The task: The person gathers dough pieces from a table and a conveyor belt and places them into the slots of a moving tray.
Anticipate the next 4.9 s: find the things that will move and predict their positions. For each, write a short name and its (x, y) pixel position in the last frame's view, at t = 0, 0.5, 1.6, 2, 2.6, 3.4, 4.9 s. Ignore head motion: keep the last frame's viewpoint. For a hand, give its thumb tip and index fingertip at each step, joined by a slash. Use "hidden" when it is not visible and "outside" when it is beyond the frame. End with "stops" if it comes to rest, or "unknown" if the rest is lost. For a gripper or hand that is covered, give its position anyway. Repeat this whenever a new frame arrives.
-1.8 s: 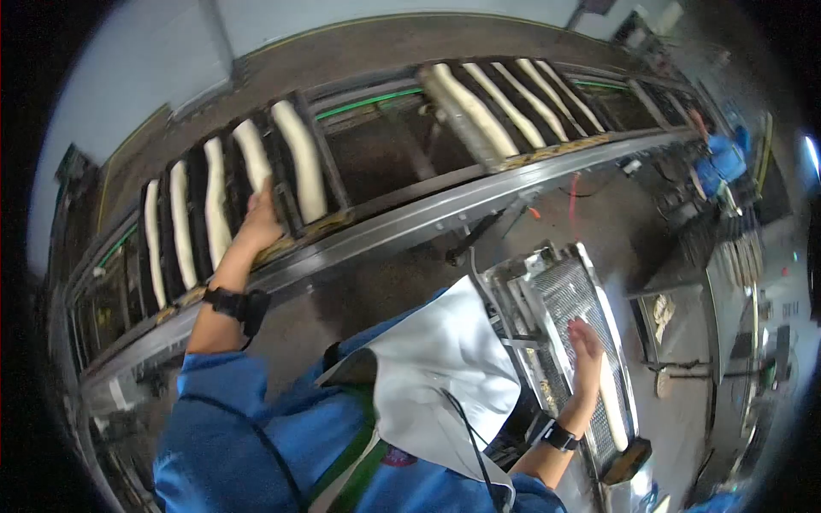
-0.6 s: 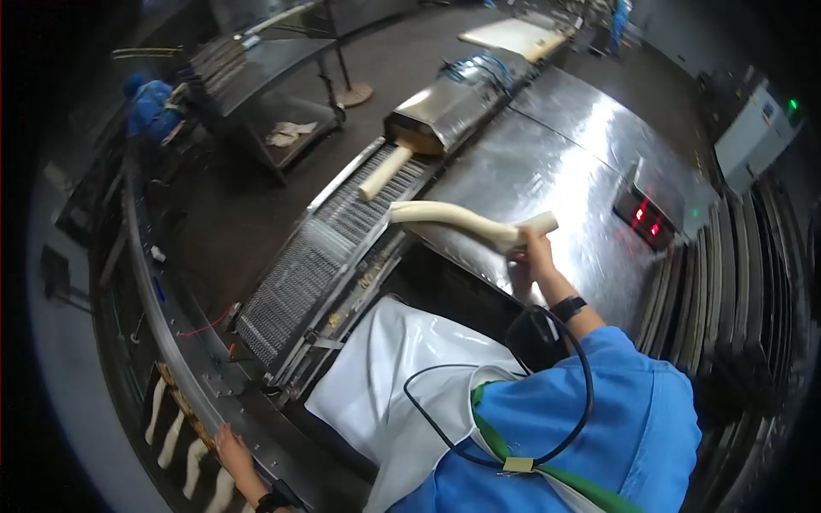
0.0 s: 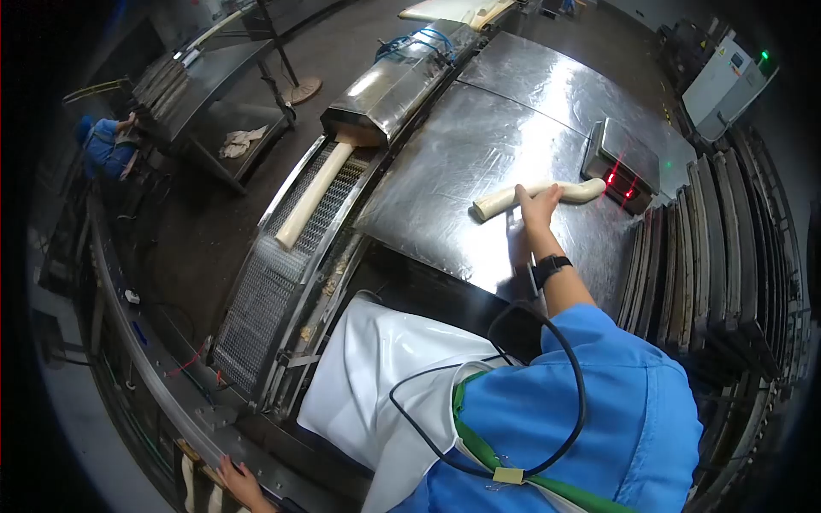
long pale dough roll: (539, 192) (528, 171) (576, 173) (557, 156) (485, 157) (490, 157) (473, 168)
long pale dough roll: (314, 195) (314, 195) (314, 195) (266, 277) (244, 318) (368, 251) (474, 184)
long pale dough roll: hidden hidden (338, 158) (338, 158) (338, 158) (338, 158) (232, 319)
left hand: (240, 468)/(225, 458) (242, 469)/(227, 459) (238, 440)/(218, 428) (232, 390)/(215, 361) (233, 402)/(230, 404) (239, 325)/(290, 280) (215, 344)/(221, 341)
right hand: (518, 186)/(557, 187) (532, 175)/(537, 157) (569, 176)/(582, 173) (551, 151)/(558, 146) (482, 150)/(488, 149) (494, 167)/(492, 154) (504, 202)/(503, 167)

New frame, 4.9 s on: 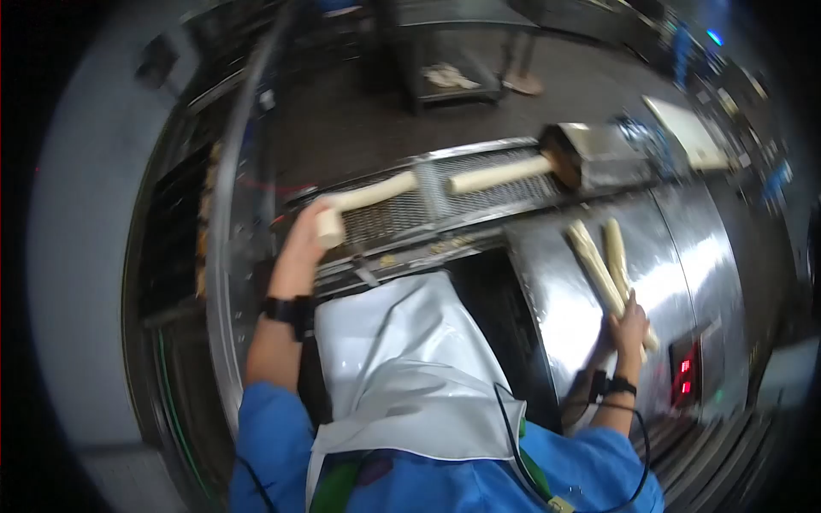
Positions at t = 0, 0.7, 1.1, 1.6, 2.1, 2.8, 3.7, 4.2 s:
long pale dough roll: (618, 272) (619, 269) (620, 258) (582, 257) (410, 253) (151, 405) stops
long pale dough roll: (605, 282) (603, 268) (604, 259) (565, 254) (391, 279) (169, 432) stops
long pale dough roll: (359, 199) (589, 269) (592, 270) (552, 255) (348, 312) (174, 486) stops
long pale dough roll: (500, 174) (500, 174) (458, 185) (527, 253) (285, 361) outside outside outside
long pale dough roll: hidden hidden hidden hidden hidden (411, 224) (410, 275) (142, 323)
left hand: (325, 201)/(332, 204) (470, 228)/(460, 191) (427, 199)/(415, 169) (549, 270)/(556, 261) (321, 327)/(332, 299) outside outside/(224, 501) (223, 510)/(225, 508)
right hand: (613, 316)/(635, 291) (605, 304)/(629, 282) (614, 292)/(628, 270) (578, 272)/(573, 271) (396, 263)/(390, 244) (246, 262)/(235, 250) (374, 273)/(372, 245) (92, 249)/(102, 231)

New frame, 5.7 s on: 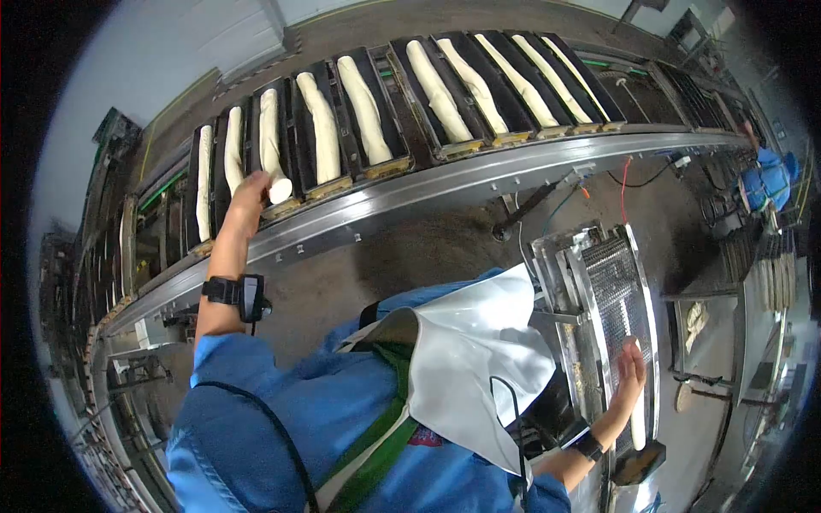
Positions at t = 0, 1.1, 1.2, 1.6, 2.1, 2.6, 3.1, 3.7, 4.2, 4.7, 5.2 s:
long pale dough roll: (269, 145) (196, 138) stops
long pale dough roll: (636, 395) (638, 422) (629, 449) (597, 503) (597, 503) (597, 503) (597, 503) (614, 481) (741, 341) (583, 51) (583, 51)
long pale dough roll: hidden (684, 394) (684, 394) (684, 394) (687, 379) (648, 426) (632, 484) (625, 468) (764, 314) (625, 4) (625, 4)
long pale dough roll: hidden hidden hidden hidden hidden hidden (662, 397) (662, 397) (662, 397) (662, 397) (668, 346)
left hand: (261, 168)/(263, 168) (615, 231)/(631, 226) (621, 236)/(636, 231) (616, 146)/(628, 139) (604, 138)/(618, 124) (604, 140)/(617, 125) (601, 143)/(618, 131) (600, 142)/(615, 126) (593, 144)/(607, 130) (589, 142)/(596, 131) (598, 164)/(604, 155)
right hand: (627, 355)/(633, 344) (625, 453)/(624, 451) (608, 478)/(607, 472) (623, 453)/(624, 453) (681, 327)/(689, 325) (627, 468)/(626, 467) (630, 475)/(633, 493) (634, 450)/(641, 457) (746, 335)/(761, 332) (674, 132)/(678, 105) (679, 319)/(688, 313)

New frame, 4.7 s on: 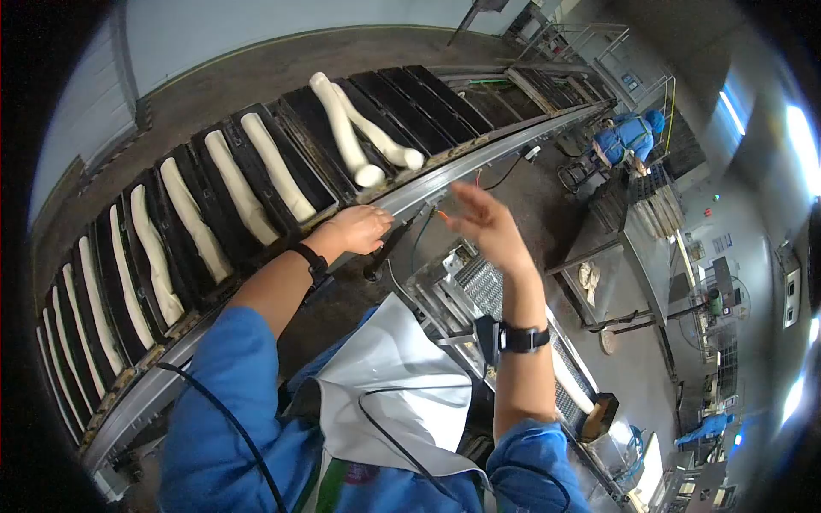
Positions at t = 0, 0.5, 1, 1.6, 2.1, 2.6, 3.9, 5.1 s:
long pale dough roll: (343, 131) (343, 131) (343, 131) (343, 131) (348, 129) (321, 134) (328, 142) (328, 142)
long pale dough roll: (571, 383) (548, 356) (580, 258) (392, 119) stops
long pale dough roll: hidden hidden hidden (583, 382) (588, 363) (610, 249) (411, 111) (411, 111)
long pale dough roll: hidden hidden hidden hidden hidden hidden (619, 297) (472, 96)
left hand: (377, 244)/(384, 226) (387, 270)/(393, 256) (367, 301)/(373, 285) (356, 313)/(360, 294) (376, 167)/(353, 146) (333, 148)/(302, 138) (481, 147)/(479, 136) (485, 114)/(466, 110)
right hand: (452, 225)/(457, 186) (538, 349)/(546, 338) (587, 253)/(591, 254) (523, 211)/(516, 200) (569, 343)/(575, 337) (634, 244)/(638, 243) (612, 295)/(614, 288) (602, 150)/(592, 140)

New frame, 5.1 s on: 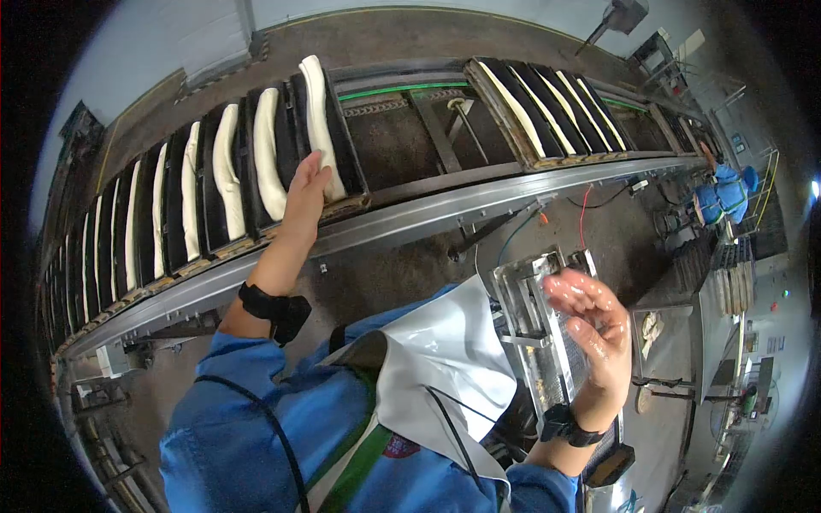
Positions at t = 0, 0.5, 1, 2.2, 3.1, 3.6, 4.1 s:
long pale dough roll: (318, 128) (324, 127) (353, 117) (644, 115) stops
long pale dough roll: hidden hidden (670, 403) (704, 456) outside (690, 504) (690, 504)
left hand: (328, 166)/(317, 153) (338, 144)/(308, 133) (396, 122)/(370, 97) (653, 195)/(661, 193) (653, 202)/(675, 199) (658, 206)/(676, 195) (659, 205)/(675, 191)
right hand: (570, 323)/(569, 272) (624, 344)/(621, 333) (643, 340)/(648, 332) (678, 483)/(674, 486) (661, 502)/(654, 510) (663, 478)/(669, 483) (670, 466)/(673, 471)

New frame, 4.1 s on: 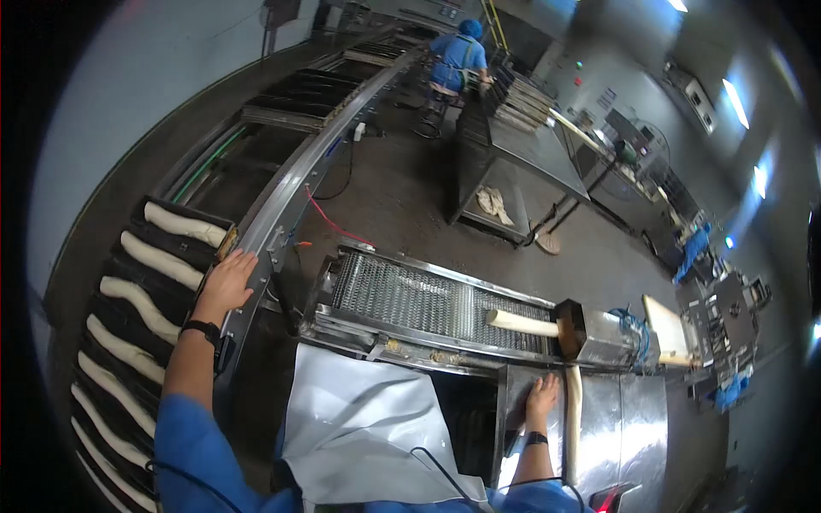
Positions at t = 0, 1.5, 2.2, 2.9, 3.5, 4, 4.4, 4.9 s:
long pale dough roll: (575, 426) (584, 417) (525, 382) (189, 212) (189, 212) (189, 212) (189, 212) (193, 205)
long pale dough roll: (523, 323) (563, 417) (518, 386) (154, 246) (154, 246) (166, 245) (173, 239) (176, 227)
long pale dough roll: hidden (537, 323) (537, 323) (537, 323) (469, 296) (364, 166) (208, 192) (208, 192)
long pale dough roll: hidden hidden hidden hidden hidden hidden (437, 231) (493, 238)
left hand: (250, 292)/(254, 259) (250, 287)/(264, 257) (241, 289)/(246, 259) (240, 275)/(246, 256) (225, 240)/(228, 231) (174, 262)/(179, 250) (168, 248)/(172, 240) (216, 239)/(220, 228)
right hand: (538, 380)/(551, 374) (561, 414)/(579, 400) (524, 380)/(529, 364) (299, 248)/(289, 216) (431, 292)/(432, 280) (390, 123)/(393, 124) (317, 166)/(312, 160) (463, 232)/(468, 217)

